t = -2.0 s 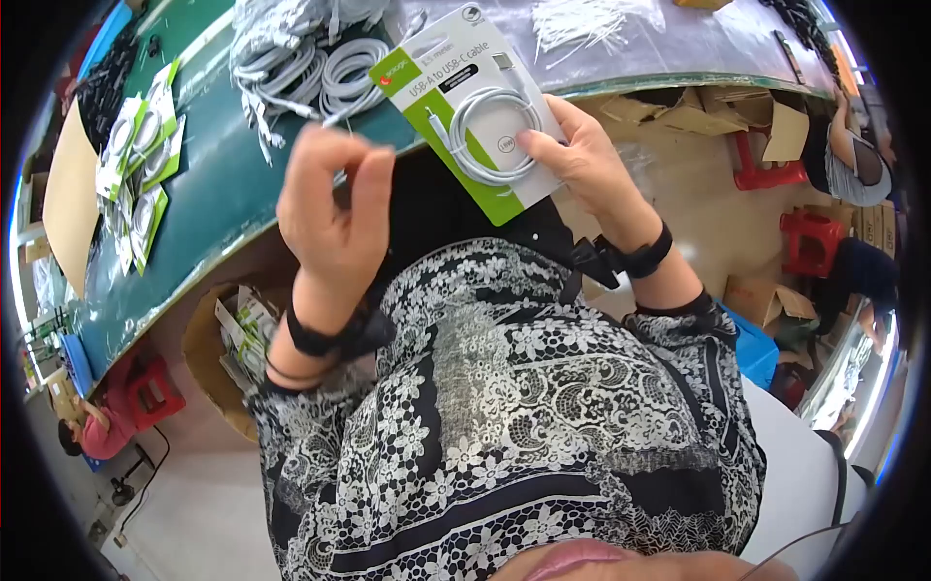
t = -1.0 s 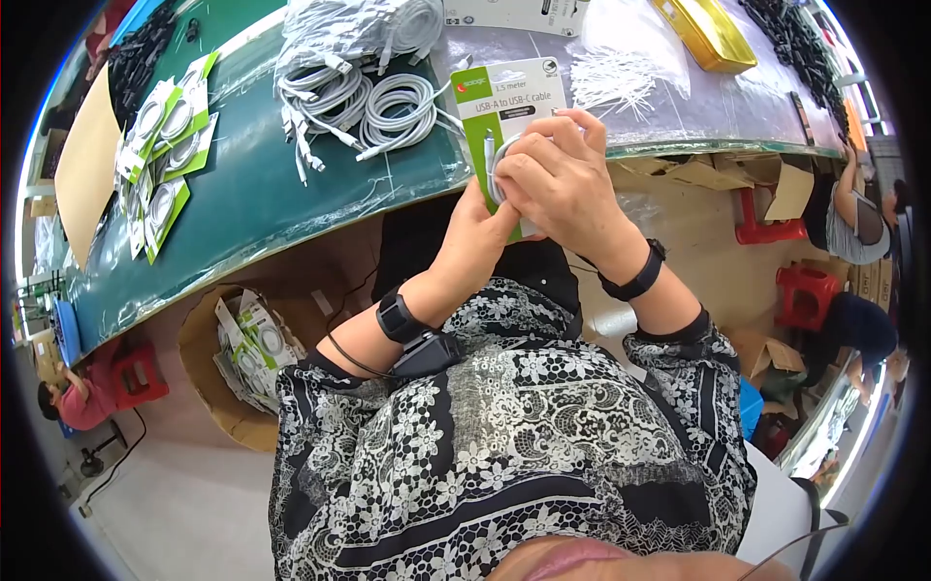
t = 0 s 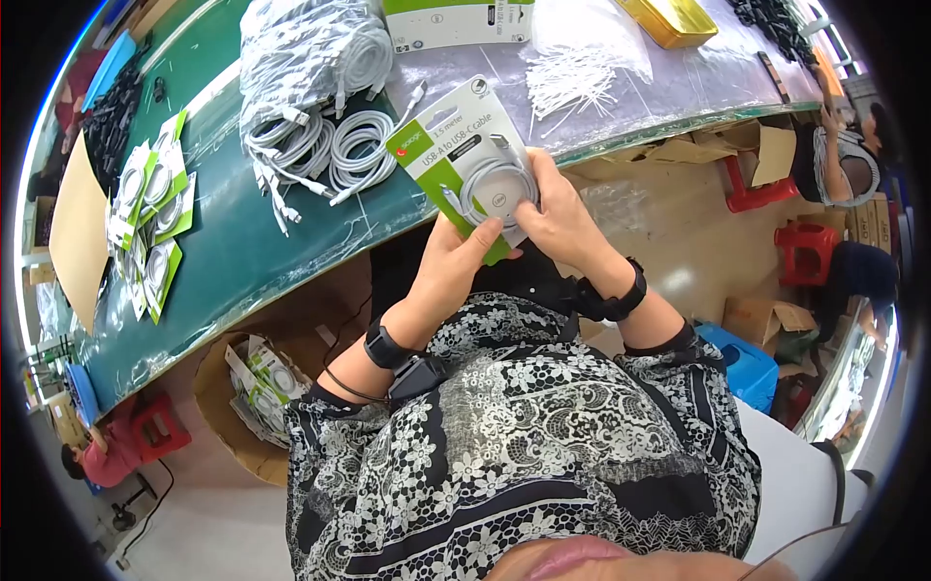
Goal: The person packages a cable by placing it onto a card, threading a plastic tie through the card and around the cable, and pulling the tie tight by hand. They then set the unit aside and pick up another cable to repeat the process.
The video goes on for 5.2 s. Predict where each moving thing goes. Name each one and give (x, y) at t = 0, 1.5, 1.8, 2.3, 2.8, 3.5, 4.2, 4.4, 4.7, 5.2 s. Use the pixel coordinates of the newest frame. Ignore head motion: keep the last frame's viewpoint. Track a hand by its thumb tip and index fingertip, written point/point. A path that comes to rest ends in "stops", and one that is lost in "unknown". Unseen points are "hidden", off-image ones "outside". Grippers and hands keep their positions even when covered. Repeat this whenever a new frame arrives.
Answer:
green and white card with coiled cable attached: (468, 168) (473, 181) (498, 176) (487, 167) (459, 155) (466, 158) (466, 143) (463, 141) (466, 141) (593, 241)
white plastic zip tie: hidden (587, 156) (588, 148) (579, 194) (491, 218) (485, 214) (506, 248) (503, 246) (496, 239) (497, 159)
left hand: (491, 218)/(491, 190) (479, 227)/(481, 195) (502, 217)/(505, 186) (468, 191)/(493, 186) (450, 188)/(461, 190) (459, 195)/(471, 194) (476, 194)/(474, 161) (489, 207)/(481, 169) (488, 207)/(478, 166) (493, 219)/(516, 196)
right hand: (522, 198)/(513, 159) (591, 157)/(610, 150) (590, 161)/(596, 152) (594, 220)/(591, 206) (536, 227)/(539, 220) (524, 220)/(527, 214) (566, 221)/(549, 210) (520, 227)/(512, 220) (518, 229)/(512, 223) (563, 199)/(547, 162)

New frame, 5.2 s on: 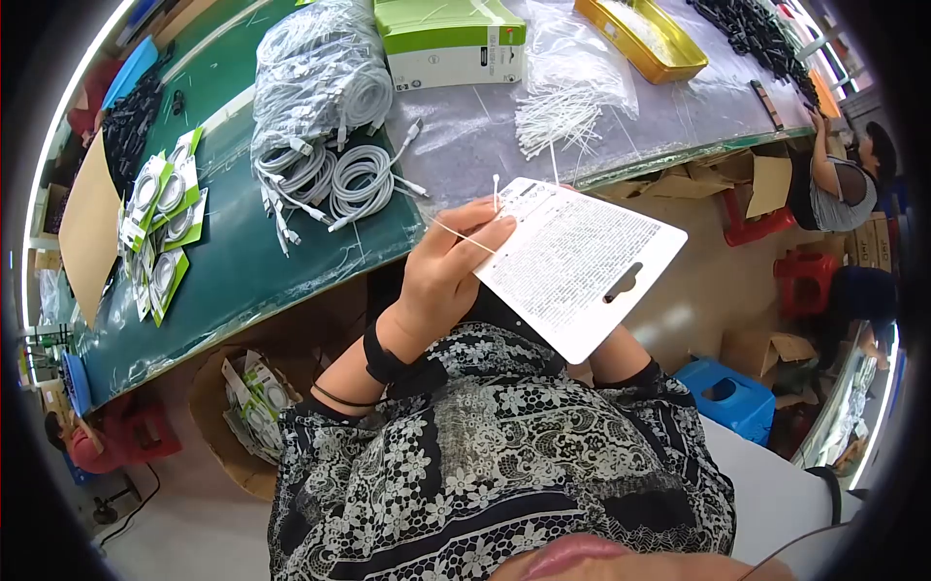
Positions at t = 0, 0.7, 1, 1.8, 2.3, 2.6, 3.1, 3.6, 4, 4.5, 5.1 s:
green and white card with coiled cable attached: (579, 266) (595, 309) (597, 319) (594, 322) (487, 150) (487, 155) (492, 160) (480, 158) (492, 171) (475, 163) (479, 164)
white plastic zip tie: (496, 193) hidden hidden hidden (527, 250) (518, 242) (509, 243) (502, 239) (511, 260) (491, 231) (487, 231)
left hand: (491, 246)/(512, 225) (523, 275)/(551, 259) (527, 282)/(558, 266) (525, 278)/(551, 259) (494, 231)/(489, 194) (493, 235)/(485, 197) (492, 240)/(479, 205) (488, 239)/(476, 206) (491, 254)/(490, 215) (479, 238)/(474, 199) (474, 228)/(467, 194)
right hand: (553, 229)/(539, 195) (578, 256)/(549, 235) (575, 266)/(558, 235) (560, 280)/(574, 238) (542, 249)/(544, 232) (535, 243)/(531, 225) (526, 242)/(519, 225) (523, 225)/(520, 214) (518, 235)/(513, 210) (514, 240)/(503, 219) (515, 233)/(505, 213)

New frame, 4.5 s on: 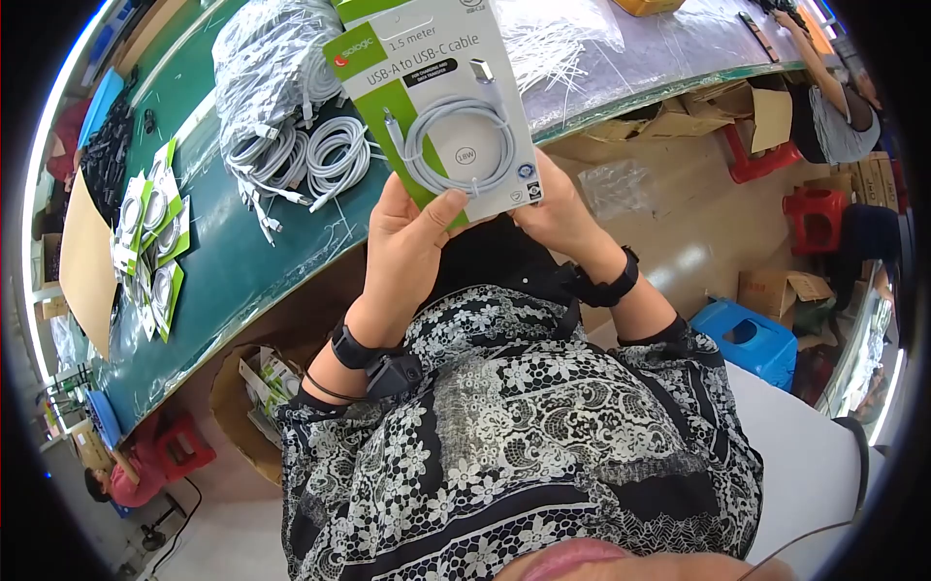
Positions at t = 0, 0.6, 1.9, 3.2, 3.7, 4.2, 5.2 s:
green and white card with coiled cable attached: (439, 113) (447, 115) (436, 159) (106, 355) hidden hidden hidden
white plastic zip tie: (474, 187) (471, 188) (457, 212) hidden hidden hidden hidden
coiled white USB cable: (337, 154) (337, 154) (337, 154) (337, 154) (337, 154) (421, 129) (468, 141)
left hand: (456, 195)/(446, 153) (452, 185)/(440, 149) (445, 212)/(437, 175) (119, 362)/(117, 351) (311, 179)/(305, 159) (413, 193)/(429, 176) (402, 145)/(442, 132)
right hand: (502, 194)/(485, 172) (502, 186)/(487, 166) (494, 141)/(480, 135) (456, 160)/(449, 156) (455, 169)/(448, 168) (459, 132)/(441, 136) (531, 151)/(492, 134)

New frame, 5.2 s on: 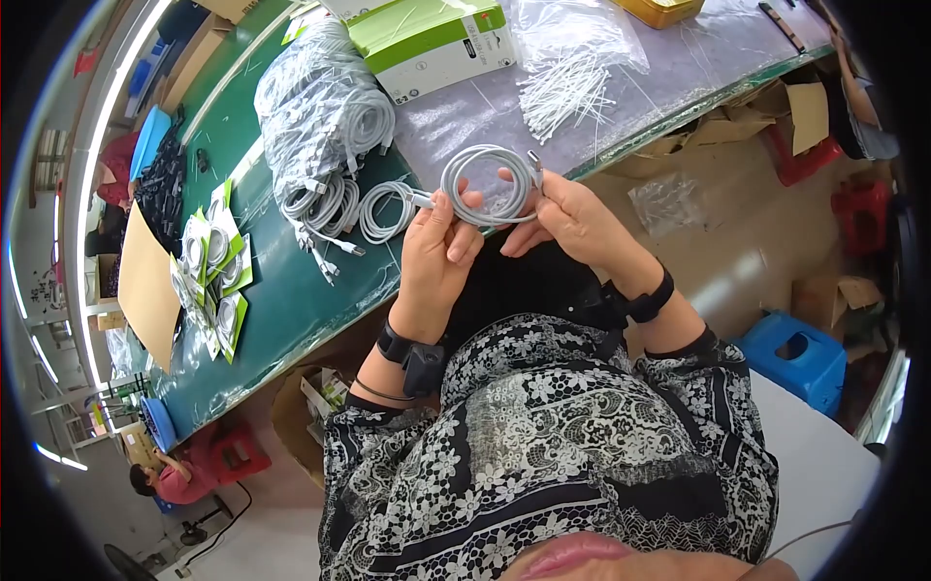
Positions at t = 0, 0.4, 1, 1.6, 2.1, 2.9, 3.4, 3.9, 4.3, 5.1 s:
coiled white USB cable: (487, 184) (497, 194) (509, 198) (569, 120) (635, 117) (567, 138) (478, 79) (555, 39) (526, 65) (538, 39)
left hand: (429, 194)/(462, 181) (453, 189)/(488, 187) (486, 177)/(490, 203) (504, 149)/(521, 150) (579, 192)/(594, 161) (565, 212)/(566, 199) (429, 187)/(424, 182) (387, 41)/(372, 22) (383, 32)/(360, 28) (525, 155)/(525, 126)
right hand: (536, 192)/(503, 178) (539, 178)/(512, 174) (530, 185)/(513, 189) (602, 142)/(588, 135) (652, 146)/(645, 135) (596, 162)/(581, 154) (504, 87)/(490, 92) (594, 62)/(575, 59) (561, 88)/(543, 84) (561, 74)/(551, 56)

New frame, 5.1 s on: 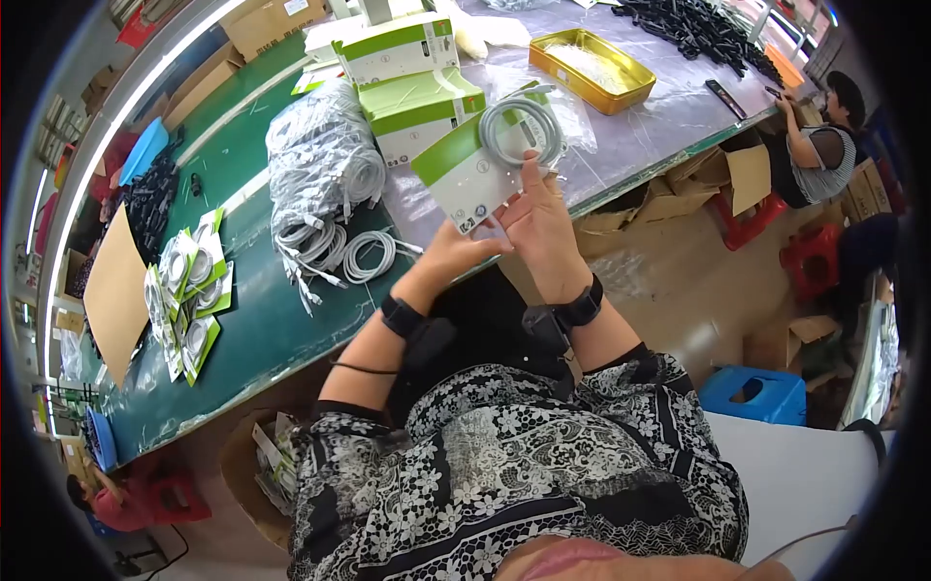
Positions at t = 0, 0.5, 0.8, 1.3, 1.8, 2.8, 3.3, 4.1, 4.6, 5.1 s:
coiled white USB cable: (519, 132) (462, 181) (472, 197) (471, 215) (461, 217) (448, 230) (378, 202) (375, 190) (409, 173) (416, 166)
green and white packaging card: (477, 167) (454, 194) (460, 211) (461, 227) (442, 234) (445, 238) (401, 206) (402, 192) (441, 159) (433, 152)
white plastic zip tie: hidden hidden hidden hidden hidden hidden (551, 194) (465, 191) (457, 220) (448, 211)
left hand: (499, 224)/(499, 201) (451, 199)/(451, 190) (465, 221)/(464, 209) (464, 242)/(462, 223) (464, 245)/(458, 225) (449, 240)/(457, 231) (375, 209)/(386, 198) (368, 200)/(381, 191) (403, 185)/(423, 174) (413, 189)/(428, 181)
right hand: (533, 162)/(527, 147) (520, 202)/(536, 176) (488, 228)/(489, 203) (504, 236)/(492, 227) (484, 243)/(482, 236) (476, 244)/(470, 232) (565, 201)/(565, 195) (478, 192)/(480, 188) (479, 230)/(483, 224) (476, 222)/(479, 218)

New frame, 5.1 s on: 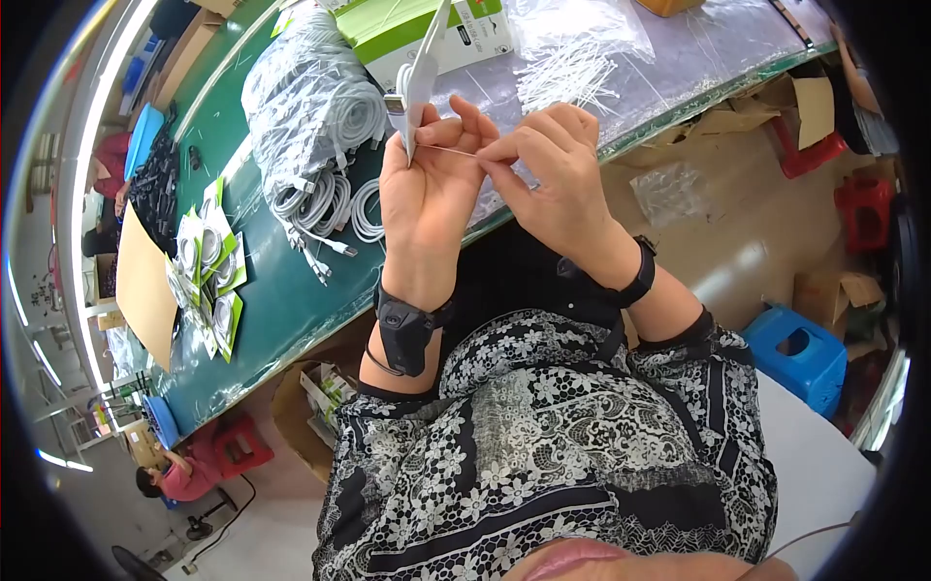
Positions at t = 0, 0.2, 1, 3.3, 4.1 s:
coiled white USB cable: (403, 94) (405, 94) (409, 100) (379, 126) hidden
green and white packaging card: (423, 73) (425, 72) (426, 88) (408, 83) (406, 88)

